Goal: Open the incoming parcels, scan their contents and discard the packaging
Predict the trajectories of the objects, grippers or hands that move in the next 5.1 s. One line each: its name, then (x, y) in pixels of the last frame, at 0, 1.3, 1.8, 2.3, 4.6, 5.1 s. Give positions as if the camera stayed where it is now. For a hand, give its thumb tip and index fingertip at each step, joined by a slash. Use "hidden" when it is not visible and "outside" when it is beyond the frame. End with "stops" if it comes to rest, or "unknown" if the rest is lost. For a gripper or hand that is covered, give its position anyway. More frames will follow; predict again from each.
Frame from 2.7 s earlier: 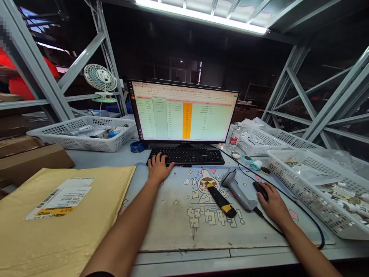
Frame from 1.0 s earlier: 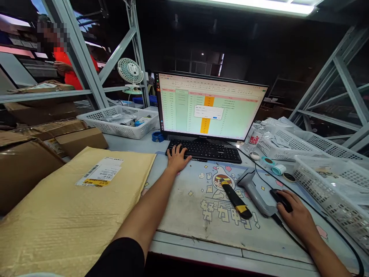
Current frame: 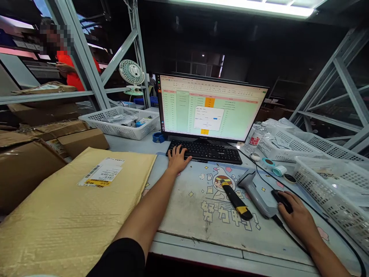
large yellow padded mailer: (82, 206) (82, 206) (82, 206) (82, 206) outside outside

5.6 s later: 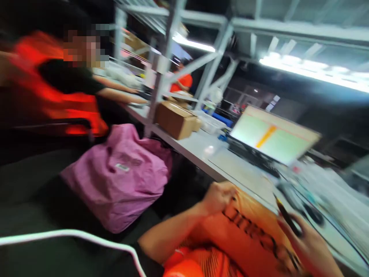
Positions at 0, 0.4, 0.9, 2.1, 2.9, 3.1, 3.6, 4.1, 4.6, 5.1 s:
large yellow padded mailer: (251, 231) (262, 224) (267, 223) (252, 198) (250, 222) (239, 212) (230, 214) (226, 208) (240, 219) (224, 209)
black and yellow utility knife: (288, 218) (283, 218) (286, 224) (255, 175) stops
left hand: (237, 191)/(237, 198) (241, 187)/(241, 189) (243, 193)/(244, 194) (223, 171)/(220, 171) (229, 205)/(233, 206) (234, 214)/(232, 216) (239, 226)/(234, 225) (235, 219)/(230, 215) (226, 232)/(222, 232) (247, 236)/(244, 231)
right hand: (280, 216)/(281, 214) (269, 222)/(265, 215) (281, 226)/(284, 229) (244, 191)/(242, 199) (231, 199)/(237, 209) (234, 191)/(235, 197) (223, 198)/(217, 193) unknown

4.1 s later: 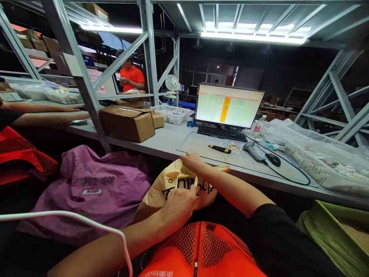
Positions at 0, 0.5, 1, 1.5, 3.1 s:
large yellow padded mailer: (180, 191) (198, 195) (188, 191) (194, 194) (215, 185)
left hand: (194, 196)/(193, 194) (186, 211)/(185, 212) (211, 204)/(210, 201) (211, 224)/(219, 212) unknown

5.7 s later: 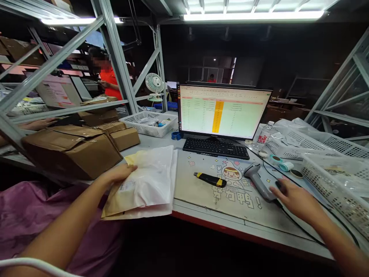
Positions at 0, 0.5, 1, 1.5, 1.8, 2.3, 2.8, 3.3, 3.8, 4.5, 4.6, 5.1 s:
grey barcode scanner: (259, 182) (257, 176) (244, 177) (241, 176) (253, 180) (251, 182) (262, 166) (280, 161) (241, 192) (254, 178) (254, 178) (257, 173)
yellow and white plastic pouch: (147, 181) (155, 179) (174, 183) (166, 193) (162, 200) stops
yellow and white plastic pouch: (124, 213) (111, 213) (111, 213) (111, 213) (127, 185) (115, 123) (164, 194) (174, 162) (174, 203) (154, 204) (156, 205) (170, 204)
left hand: (141, 164)/(133, 167) (150, 155)/(151, 152) (174, 154)/(176, 148) (160, 158)/(163, 158) (142, 168)/(132, 174) (124, 117)/(116, 118) (179, 154)/(181, 154) (163, 180)/(171, 187) (165, 183)/(165, 191) (140, 188)/(141, 191) (140, 184)/(142, 188) (155, 181)/(150, 181)
right hand: (275, 190)/(278, 185) (254, 182)/(259, 180) (242, 198)/(238, 186) (241, 187)/(241, 186) (253, 187)/(256, 185) (253, 189)/(255, 182) (260, 177)/(272, 184) (275, 172)/(288, 181) (237, 217)/(233, 203) (255, 185)/(261, 176) (253, 183)/(261, 176) (230, 158)/(229, 152)

